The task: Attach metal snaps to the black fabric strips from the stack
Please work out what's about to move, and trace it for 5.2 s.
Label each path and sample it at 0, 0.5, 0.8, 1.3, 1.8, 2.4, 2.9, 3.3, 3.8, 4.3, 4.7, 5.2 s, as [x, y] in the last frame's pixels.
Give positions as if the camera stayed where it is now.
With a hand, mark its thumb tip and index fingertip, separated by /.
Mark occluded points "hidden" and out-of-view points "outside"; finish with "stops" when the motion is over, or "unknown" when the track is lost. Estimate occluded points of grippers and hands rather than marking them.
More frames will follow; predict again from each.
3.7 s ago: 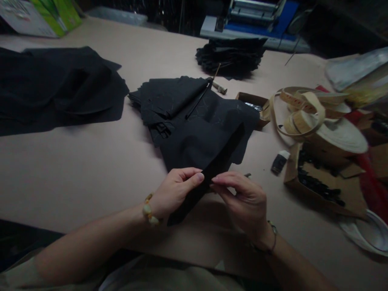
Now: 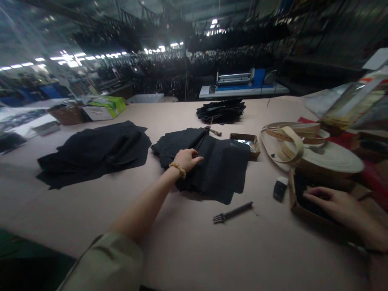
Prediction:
black fabric piece: [182, 142] [187, 141] [206, 146] [171, 157] [199, 191] [201, 192] [201, 191] [200, 189] [193, 193] [196, 190] [196, 191] [199, 192]
small dark metal snap: hidden hidden hidden hidden [211, 207] [213, 212] [214, 212] [214, 211] [214, 218] [213, 215] [213, 215] [214, 212]
left hand: [199, 159]/[194, 156] [201, 156]/[198, 151] [191, 137]/[189, 134] [182, 171]/[182, 172] [206, 207]/[208, 203] [209, 208]/[213, 208] [209, 208]/[214, 209] [208, 211]/[213, 203] [210, 220]/[215, 218] [208, 217]/[212, 216] [210, 218]/[213, 215] [209, 208]/[213, 208]
right hand: [304, 184]/[307, 193] [312, 188]/[318, 185] [321, 185]/[320, 180] [269, 185]/[264, 177] [213, 213]/[211, 207] [214, 215]/[214, 214] [214, 214]/[215, 212] [213, 215]/[216, 210] [212, 221]/[220, 215] [211, 219]/[216, 212] [212, 220]/[217, 212] [215, 215]/[215, 212]

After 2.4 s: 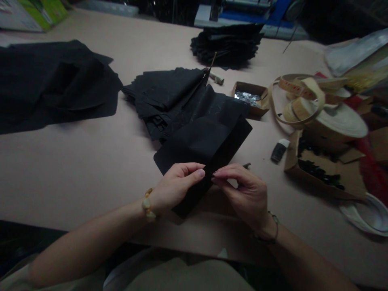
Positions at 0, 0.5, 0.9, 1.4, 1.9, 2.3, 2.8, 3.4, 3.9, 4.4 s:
black fabric piece: [203, 152] [202, 151] [201, 148] [192, 153] [196, 150] [195, 151] [201, 152] [200, 149] [199, 150] [212, 149]
small dark metal snap: [213, 175] [214, 175] [215, 175] [216, 183] [213, 179] [214, 179] [216, 176] [217, 173] hidden hidden
left hand: [210, 171]/[213, 170] [209, 171]/[213, 171] [208, 174]/[213, 165] [212, 185]/[217, 183] [208, 181]/[214, 180] [210, 183]/[215, 179] [211, 172]/[213, 170] [211, 173]/[215, 169] [212, 175]/[216, 174] [208, 188]/[216, 182]
right hand: [215, 178]/[215, 178] [213, 178]/[216, 175] [214, 178]/[218, 173] [214, 186]/[222, 179] [211, 184]/[217, 175] [213, 184]/[218, 175] [216, 179]/[219, 177] [217, 176]/[222, 172] [215, 179]/[220, 175] [226, 180]/[223, 181]

